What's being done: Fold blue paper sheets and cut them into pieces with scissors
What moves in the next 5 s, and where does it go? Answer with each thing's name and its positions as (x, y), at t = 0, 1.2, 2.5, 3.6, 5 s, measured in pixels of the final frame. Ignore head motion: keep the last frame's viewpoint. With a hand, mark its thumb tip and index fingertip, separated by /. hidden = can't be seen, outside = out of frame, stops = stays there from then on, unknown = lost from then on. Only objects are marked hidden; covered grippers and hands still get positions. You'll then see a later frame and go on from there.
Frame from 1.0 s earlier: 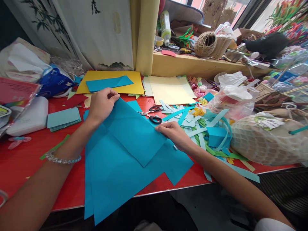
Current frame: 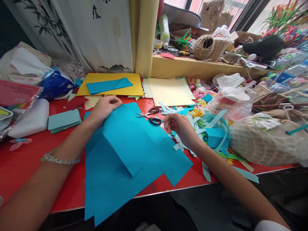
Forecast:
folded blue paper sheet: (128, 138) (152, 161) (148, 156) (126, 131) (164, 170)
left hand: (125, 103)/(122, 105) (156, 121)/(155, 125) (135, 110)/(134, 114) (108, 98)/(108, 102) (152, 121)/(151, 128)
right hand: (166, 116)/(161, 124) (155, 124)/(152, 130) (153, 132)/(162, 133) (153, 133)/(155, 137) (153, 127)/(152, 133)

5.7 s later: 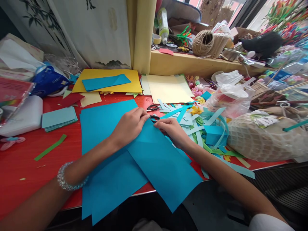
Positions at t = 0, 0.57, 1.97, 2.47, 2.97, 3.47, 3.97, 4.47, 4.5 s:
folded blue paper sheet: (162, 162) (150, 151) (133, 131) (120, 124) (120, 136) (162, 172) (160, 171) (145, 153) (147, 158)
left hand: (150, 116)/(148, 121) (136, 106)/(135, 111) (114, 93)/(113, 99) (100, 88)/(98, 94) (117, 98)/(117, 103) (151, 121)/(150, 126) (150, 120)/(149, 124) (136, 108)/(133, 113) (138, 111)/(136, 115)
right hand: (154, 124)/(161, 131) (152, 126)/(159, 133) (150, 125)/(153, 132) (150, 127)/(150, 131) (157, 118)/(152, 121) (151, 125)/(154, 132) (152, 126)/(159, 134) (152, 124)/(151, 130) (151, 124)/(151, 130)

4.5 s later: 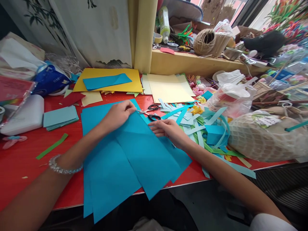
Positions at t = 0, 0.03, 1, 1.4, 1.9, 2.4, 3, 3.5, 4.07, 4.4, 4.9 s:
folded blue paper sheet: (146, 153) (148, 157) (149, 158) (156, 160) (149, 149) (133, 131) (124, 125) (120, 128) (164, 170) (162, 173) (148, 150)
left hand: (137, 108)/(134, 112) (139, 110)/(137, 114) (141, 110)/(139, 115) (145, 113)/(143, 119) (136, 105)/(134, 109) (118, 95)/(116, 100) (110, 91)/(107, 97) (109, 94)/(107, 99) (151, 118)/(150, 123) (153, 121)/(151, 126) (137, 106)/(136, 110)
right hand: (153, 123)/(152, 129) (152, 123)/(152, 129) (152, 124)/(158, 132) (151, 127)/(162, 134) (151, 127)/(162, 134) (151, 127)/(160, 136) (150, 129)/(149, 135) (151, 132)/(148, 138) (150, 124)/(153, 133) (151, 125)/(156, 133) (152, 124)/(160, 133)

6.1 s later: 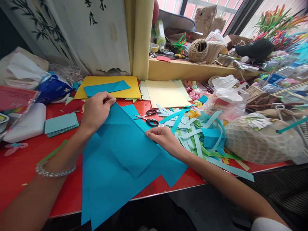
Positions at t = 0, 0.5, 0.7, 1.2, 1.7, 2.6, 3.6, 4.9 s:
folded blue paper sheet: (128, 138) (104, 118) (121, 144) (122, 156) (120, 165) (133, 183) (139, 169) (137, 151)
second folded blue paper sheet: (169, 164) (169, 164) (165, 162) (161, 158) (159, 158) (158, 150) (152, 151) (149, 138)
left hand: (116, 99)/(116, 103) (81, 90)/(83, 90) (114, 107)/(113, 109) (118, 122)/(122, 117) (121, 126)/(126, 121) (135, 115)/(137, 122) (134, 122)/(137, 113) (130, 107)/(134, 104)
right hand: (145, 134)/(146, 140) (148, 136)/(143, 130) (145, 145)/(141, 128) (149, 137)/(143, 127) (139, 152)/(136, 133) (157, 122)/(147, 122) (150, 130)/(147, 130) (154, 124)/(152, 127)

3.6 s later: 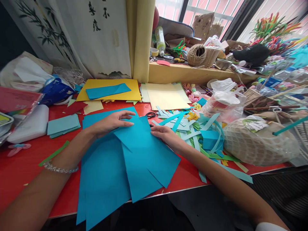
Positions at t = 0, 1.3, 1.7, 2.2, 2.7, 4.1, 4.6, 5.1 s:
folded blue paper sheet: (139, 170) (137, 152) (148, 131) (147, 139) (152, 139) (151, 139) (150, 140) (148, 140)
second folded blue paper sheet: (152, 152) (149, 139) (156, 131) (152, 139) (152, 138) (115, 124) (160, 155) (154, 140)
left hand: (135, 124)/(137, 115) (131, 109)/(134, 106) (143, 121)/(139, 113) (144, 119)/(140, 122) (143, 119)/(141, 122) (115, 97)/(114, 83) (162, 146)/(163, 124) (150, 129)/(142, 110)
right hand: (150, 132)/(147, 131) (154, 125)/(152, 129) (163, 119)/(161, 117) (161, 119)/(160, 108) (162, 118)/(158, 110) (165, 116)/(158, 112) unknown

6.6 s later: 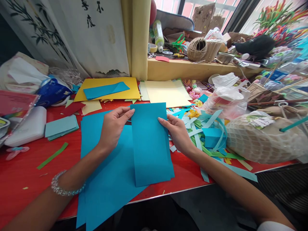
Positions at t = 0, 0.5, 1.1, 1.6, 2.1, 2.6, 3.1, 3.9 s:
folded blue paper sheet: (154, 142) (154, 143) (151, 136) (150, 124) (154, 116) (150, 110) (127, 102) (120, 112)
second folded blue paper sheet: (151, 144) (151, 144) (150, 136) (150, 124) (154, 116) (150, 110) (127, 102) (120, 112)
left hand: (135, 110)/(136, 110) (136, 110)/(136, 111) (135, 111)/(135, 110) (140, 117)/(139, 115) (150, 131)/(145, 131) (147, 126)/(147, 122) (127, 110)/(125, 112) (119, 117)/(117, 113)
right hand: (162, 118)/(155, 114) (162, 118)/(156, 115) (159, 122)/(152, 117) (159, 121)/(152, 117) (163, 116)/(157, 110) (162, 118)/(156, 110) (165, 115)/(162, 115) (153, 117)/(153, 112)

